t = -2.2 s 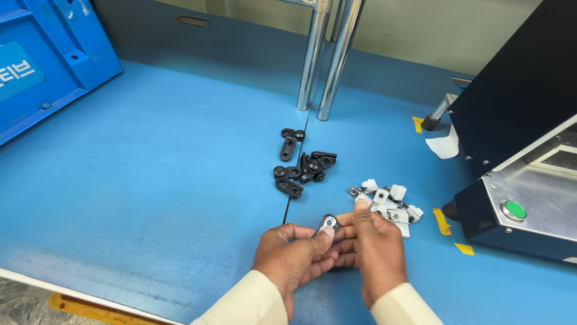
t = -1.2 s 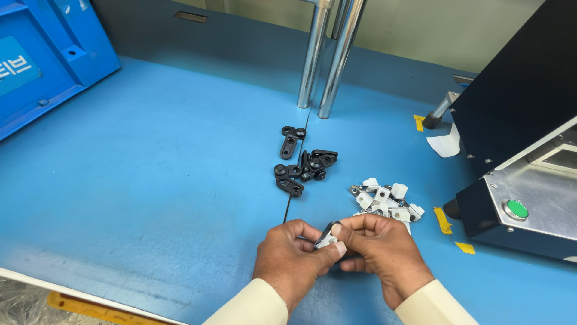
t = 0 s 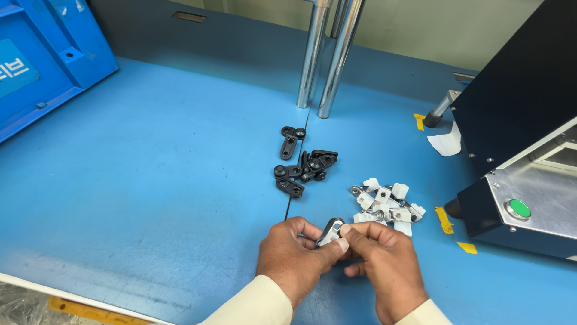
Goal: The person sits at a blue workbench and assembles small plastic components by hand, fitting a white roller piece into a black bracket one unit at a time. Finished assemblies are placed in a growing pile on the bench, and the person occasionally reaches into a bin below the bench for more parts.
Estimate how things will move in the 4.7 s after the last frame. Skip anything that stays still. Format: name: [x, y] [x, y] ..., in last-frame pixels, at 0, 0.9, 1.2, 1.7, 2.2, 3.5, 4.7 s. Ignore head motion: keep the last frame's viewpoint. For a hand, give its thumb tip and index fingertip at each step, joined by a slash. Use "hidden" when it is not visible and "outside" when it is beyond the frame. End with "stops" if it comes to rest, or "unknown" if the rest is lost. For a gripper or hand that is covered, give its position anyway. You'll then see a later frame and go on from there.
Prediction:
black bracket with white roller fitted: [331, 233] [336, 238] [336, 231] [339, 248] [343, 234] [348, 233] [335, 233]
left hand: [344, 243]/[325, 245] [346, 248]/[329, 252] [348, 239]/[332, 244] [340, 227]/[335, 240] [340, 223]/[336, 228] [343, 224]/[339, 233] [341, 232]/[333, 226]
right hand: [346, 228]/[340, 239] [345, 228]/[351, 229] [355, 229]/[356, 225] [350, 238]/[344, 253] [358, 238]/[350, 245] [366, 235]/[359, 222] [364, 236]/[358, 241]

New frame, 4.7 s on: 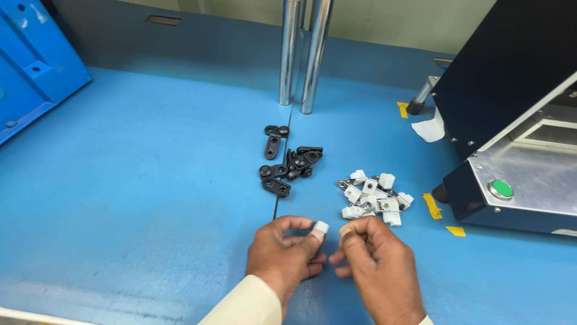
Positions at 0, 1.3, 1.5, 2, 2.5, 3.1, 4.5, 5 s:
black bracket with white roller fitted: [318, 232] [318, 227] [326, 231] [319, 232] outside hidden hidden hidden
black plastic bracket: [276, 187] [276, 187] [276, 187] [276, 187] [276, 187] [276, 187] [315, 267] [317, 269]
white roller piece: [369, 220] [369, 220] [369, 220] [369, 220] [369, 220] [369, 220] [379, 237] [369, 243]
left hand: [323, 231]/[316, 225] [319, 225]/[314, 221] [324, 236]/[318, 219] [319, 252]/[315, 239] outside outside [311, 266]/[303, 262] [309, 261]/[302, 263]
right hand: [348, 232]/[343, 237] [334, 236]/[329, 231] [340, 228]/[334, 223] [336, 228]/[332, 227] [278, 252]/[279, 259] [273, 212]/[283, 198] [358, 245]/[375, 223] [358, 252]/[368, 226]

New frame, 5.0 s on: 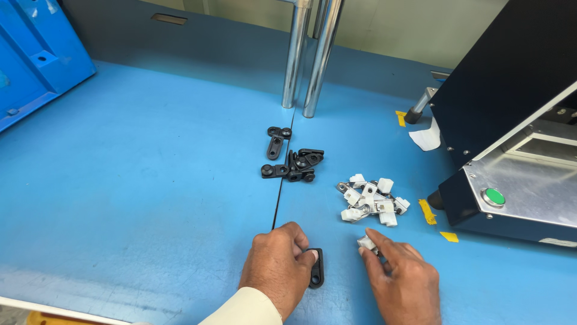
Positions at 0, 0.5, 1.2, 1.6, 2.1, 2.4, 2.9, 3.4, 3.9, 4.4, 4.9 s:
black plastic bracket: [316, 268] [338, 263] [339, 263] [343, 261] [335, 252] [326, 249] [338, 248] [323, 251] [315, 254] [312, 245] [318, 242]
white roller piece: [367, 244] [360, 246] [345, 254] [349, 248] [344, 250] [336, 247] [333, 246] [322, 249] [314, 252] [312, 245] [318, 241]
left hand: [313, 256]/[307, 257] [336, 248]/[330, 254] [338, 239]/[337, 243] [340, 245]/[342, 242] [343, 268]/[334, 248] [342, 269]/[328, 247] [344, 268]/[335, 242] [332, 269]/[322, 249] [318, 264]/[309, 246] [314, 258]/[307, 229] [317, 258]/[315, 234]
right hand: [359, 249]/[369, 225] [362, 252]/[371, 239] [347, 257]/[350, 238] [349, 247]/[356, 240] [350, 245]/[350, 247] [341, 243]/[345, 243] [346, 249]/[347, 261] [334, 248]/[334, 263] [325, 247]/[324, 259] [323, 250]/[325, 246] [331, 248]/[325, 254]

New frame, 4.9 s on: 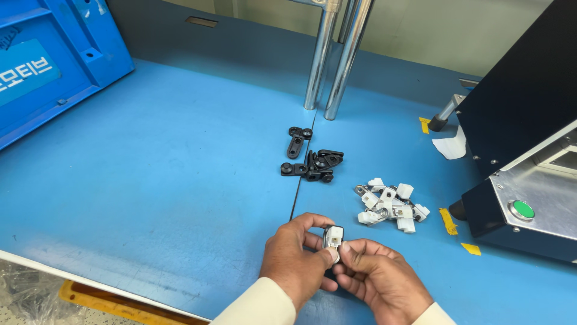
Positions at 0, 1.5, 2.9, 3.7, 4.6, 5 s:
black plastic bracket: [333, 242] [324, 235] [330, 237] [344, 242] stops
white roller piece: [334, 240] [325, 232] [328, 238] [343, 242] [347, 246] [347, 244]
left hand: [334, 251]/[333, 228] [328, 243]/[328, 217] [346, 243]/[336, 229] [345, 240]/[345, 242] [345, 242]/[350, 254] [349, 240]/[346, 250]
right hand: [347, 246]/[340, 251] [342, 241]/[331, 251] [350, 239]/[343, 247] [353, 241]/[346, 248] [357, 246]/[353, 261] [358, 258]/[353, 254]

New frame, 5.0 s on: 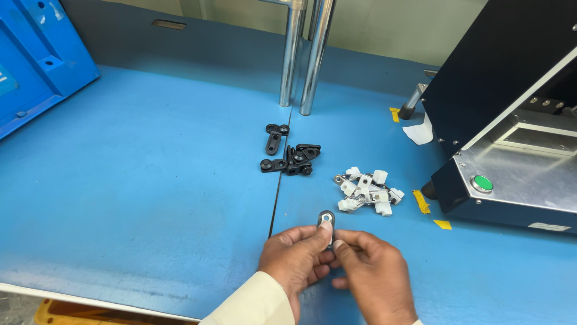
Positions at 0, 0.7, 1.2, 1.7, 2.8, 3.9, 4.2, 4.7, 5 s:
white roller piece: [326, 227] [321, 223] [333, 224] [317, 235] hidden hidden hidden hidden hidden
black plastic bracket: [274, 165] [274, 165] [274, 165] [274, 165] [265, 165] [301, 244] [305, 246] [312, 249] [318, 245]
white roller piece: [348, 205] [348, 205] [348, 205] [348, 205] hidden [356, 215] [351, 215] [360, 224] [362, 223]
left hand: [327, 223]/[326, 234] [330, 224]/[324, 232] [338, 231]/[335, 235] [316, 248]/[310, 234] unknown
right hand: [337, 240]/[333, 237] [335, 243]/[335, 241] [348, 230]/[343, 226] [336, 229]/[327, 236] [251, 179]/[251, 162] [369, 218]/[372, 213] [345, 224]/[354, 202] [355, 231]/[366, 217] [357, 228]/[368, 219]

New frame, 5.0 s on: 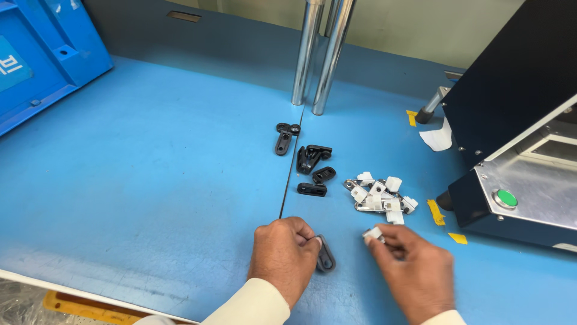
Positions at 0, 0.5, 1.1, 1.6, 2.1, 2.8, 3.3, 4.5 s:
black plastic bracket: [325, 255] [346, 256] [341, 254] [338, 249] [340, 249] [340, 239] [333, 239] [325, 235]
white roller piece: [373, 235] [354, 246] [348, 251] [349, 241] [345, 241] [345, 236] [344, 238] [334, 233]
left hand: [316, 242]/[314, 246] [338, 241]/[334, 246] [333, 239]/[334, 241] [326, 232]/[326, 237] [328, 234]/[328, 234] [335, 242]/[335, 230] [339, 252]/[321, 226] [330, 250]/[322, 245]
right hand: [368, 241]/[380, 232] [352, 248]/[363, 242] [345, 257]/[349, 239] [351, 240]/[352, 241] [342, 246]/[352, 235] [342, 233]/[347, 234] [347, 231]/[346, 239] [337, 228]/[338, 232]

